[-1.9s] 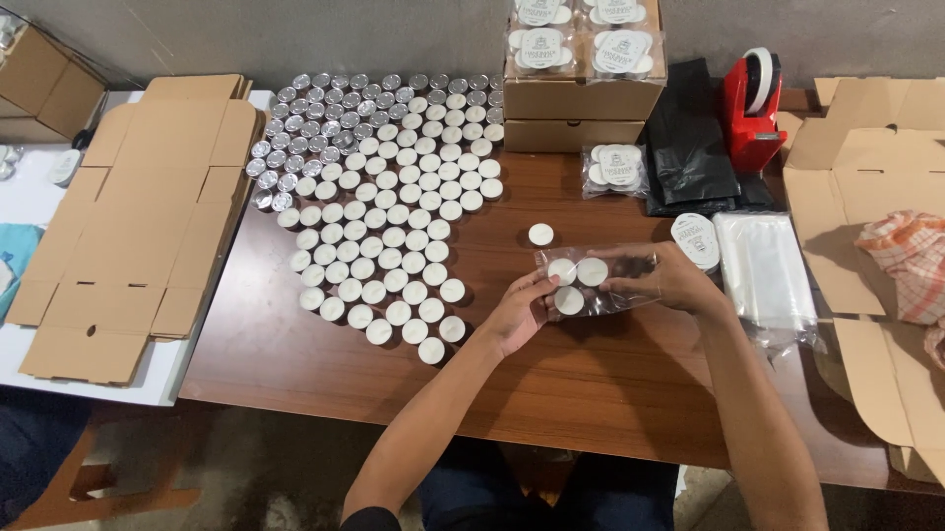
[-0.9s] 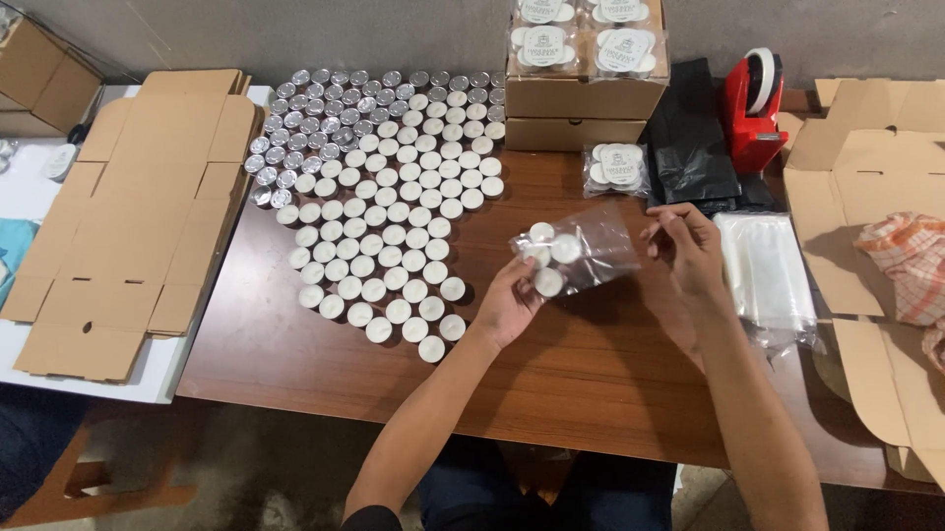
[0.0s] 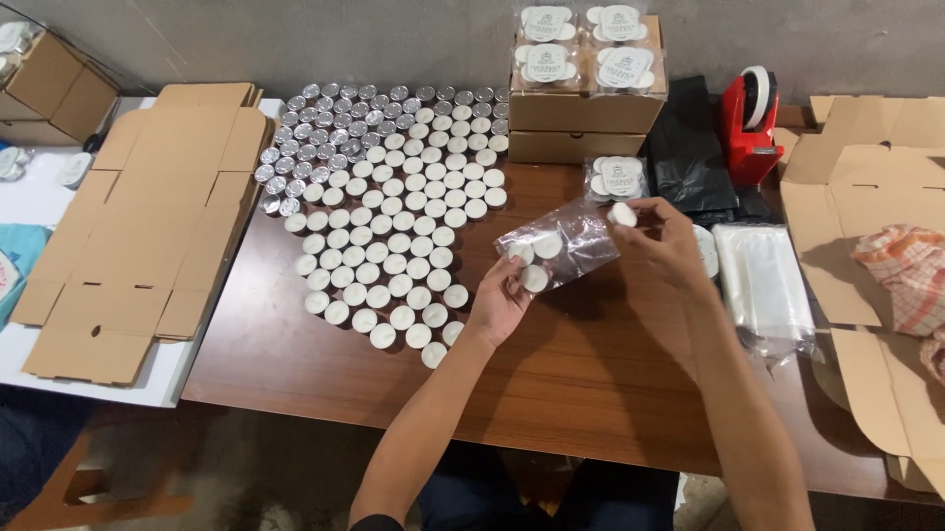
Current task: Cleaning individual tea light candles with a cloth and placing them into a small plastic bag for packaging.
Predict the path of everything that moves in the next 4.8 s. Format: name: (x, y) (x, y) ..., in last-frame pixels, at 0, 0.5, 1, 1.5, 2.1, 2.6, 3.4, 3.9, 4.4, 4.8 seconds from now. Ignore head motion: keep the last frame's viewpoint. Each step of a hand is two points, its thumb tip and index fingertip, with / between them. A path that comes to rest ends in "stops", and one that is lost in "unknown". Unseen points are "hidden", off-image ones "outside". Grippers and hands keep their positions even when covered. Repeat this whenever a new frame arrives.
clear plastic bag of tea lights: (558, 249) (570, 259) (575, 271) (570, 259) (563, 261) (549, 252) (591, 280) stops
white tea light candle: (623, 215) (626, 232) (600, 274) (590, 269) (574, 276) (558, 265) hidden hidden hidden hidden
left hand: (514, 260)/(519, 249) (527, 265)/(531, 259) (542, 268)/(544, 262) (532, 269)/(537, 263) (538, 273)/(539, 256) (529, 263)/(527, 248) (565, 275)/(575, 258) (562, 276)/(576, 261) stops
right hand: (609, 237)/(621, 210) (620, 256)/(619, 218) (606, 288)/(590, 257) (620, 242)/(595, 255) (606, 255)/(592, 248) (571, 263)/(568, 249) (620, 269)/(615, 263) (645, 258)/(645, 249) (685, 270)/(697, 259) (728, 248)/(723, 242)

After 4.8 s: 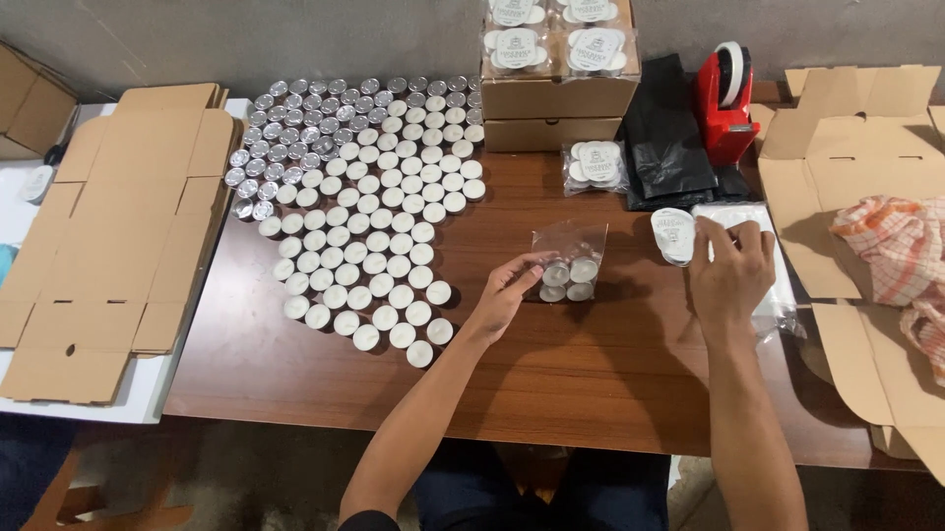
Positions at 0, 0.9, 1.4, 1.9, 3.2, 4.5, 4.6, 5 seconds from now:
white printed label card: (678, 236) (576, 217) (571, 253) (570, 273) (566, 291) stops
left hand: (543, 267)/(555, 256) (544, 269)/(557, 259) (546, 272)/(557, 257) (550, 278)/(560, 262) (555, 283)/(564, 263) (540, 270)/(554, 260) (539, 268)/(555, 258) (531, 270)/(539, 263)
right hand: (705, 229)/(700, 223) (590, 214)/(585, 195) (584, 240)/(579, 230) (582, 265)/(574, 252) (573, 280)/(569, 272) (598, 276)/(593, 247) (593, 268)/(587, 256) (597, 265)/(597, 260)

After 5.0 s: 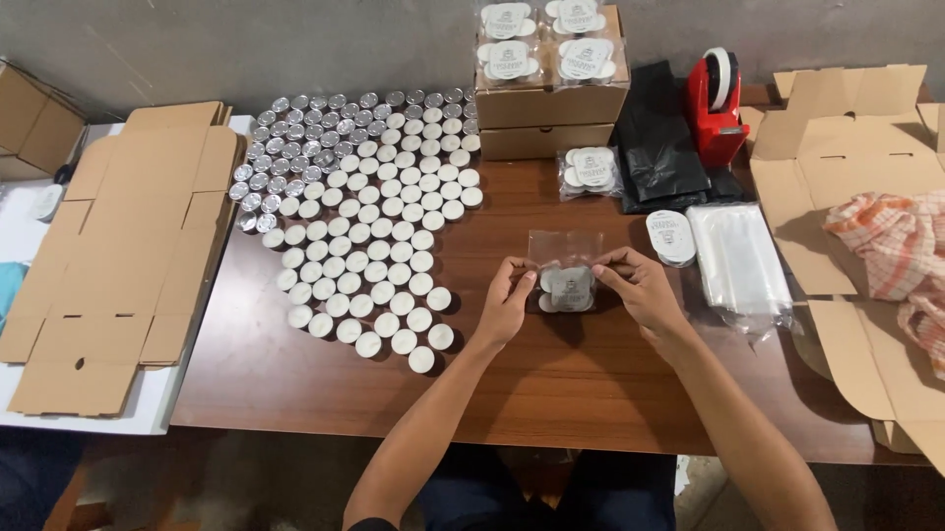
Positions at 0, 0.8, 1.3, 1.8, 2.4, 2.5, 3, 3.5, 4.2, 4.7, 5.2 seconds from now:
clear plastic bag of tea lights: (565, 276) (570, 274) (570, 282) (565, 280) (567, 283) (565, 282) (566, 283) (549, 269) (546, 266) stops
white printed label card: (567, 288) (571, 287) hidden hidden hidden hidden (566, 284) (552, 270) (550, 268) stops
left hand: (530, 273)/(537, 267) (534, 276)/(537, 277) (535, 287)/(532, 301) (531, 283)/(531, 298) (552, 293)/(552, 273) (549, 290)/(551, 272) (549, 288)/(548, 277) (538, 274)/(536, 271) stops
right hand: (594, 267)/(595, 262) (597, 270)/(602, 274) (602, 279)/(606, 286) (594, 280)/(593, 269) (584, 291)/(586, 275) (582, 290)/(585, 276) (584, 285)/(585, 275) (706, 176)/(703, 179) (731, 115)/(731, 123) (734, 138)/(741, 133) (729, 140)/(735, 141)

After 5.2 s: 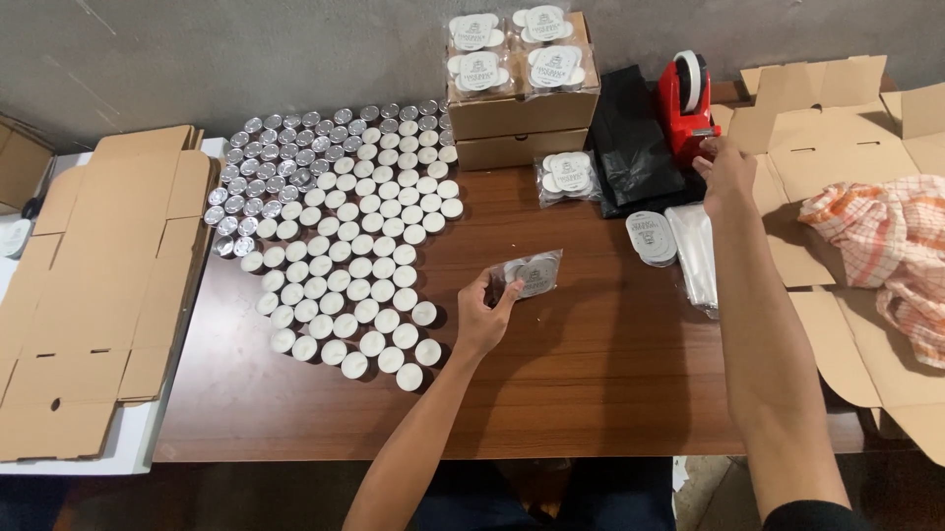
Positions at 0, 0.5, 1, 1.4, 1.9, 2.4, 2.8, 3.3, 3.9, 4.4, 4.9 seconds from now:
clear plastic bag of tea lights: (529, 274) (530, 275) (560, 291) (563, 299) (564, 301) (566, 309) (566, 297) (569, 241) (572, 170) stops
white printed label card: (533, 276) (535, 276) hidden hidden hidden hidden hidden (572, 239) (573, 165) stops
piece of clear tape: hidden (705, 136) (583, 262) (561, 275) (560, 284) hidden hidden hidden hidden hidden hidden
left hand: (519, 283)/(516, 281) (519, 283)/(517, 277) (545, 302)/(553, 291) (548, 306)/(560, 300) (549, 307)/(560, 304) (557, 315)/(565, 312) (546, 303)/(550, 294) (517, 272)/(520, 260) (529, 284)/(537, 278) stops
right hand: (705, 141)/(710, 141) (701, 138)/(704, 142) (631, 224)/(580, 245) (615, 250)/(564, 273) (571, 285)/(548, 290) (567, 304)/(564, 259) (585, 289)/(556, 276) (585, 240)/(583, 230) (585, 159)/(601, 150) (565, 194)/(562, 172) (561, 210)/(563, 177)

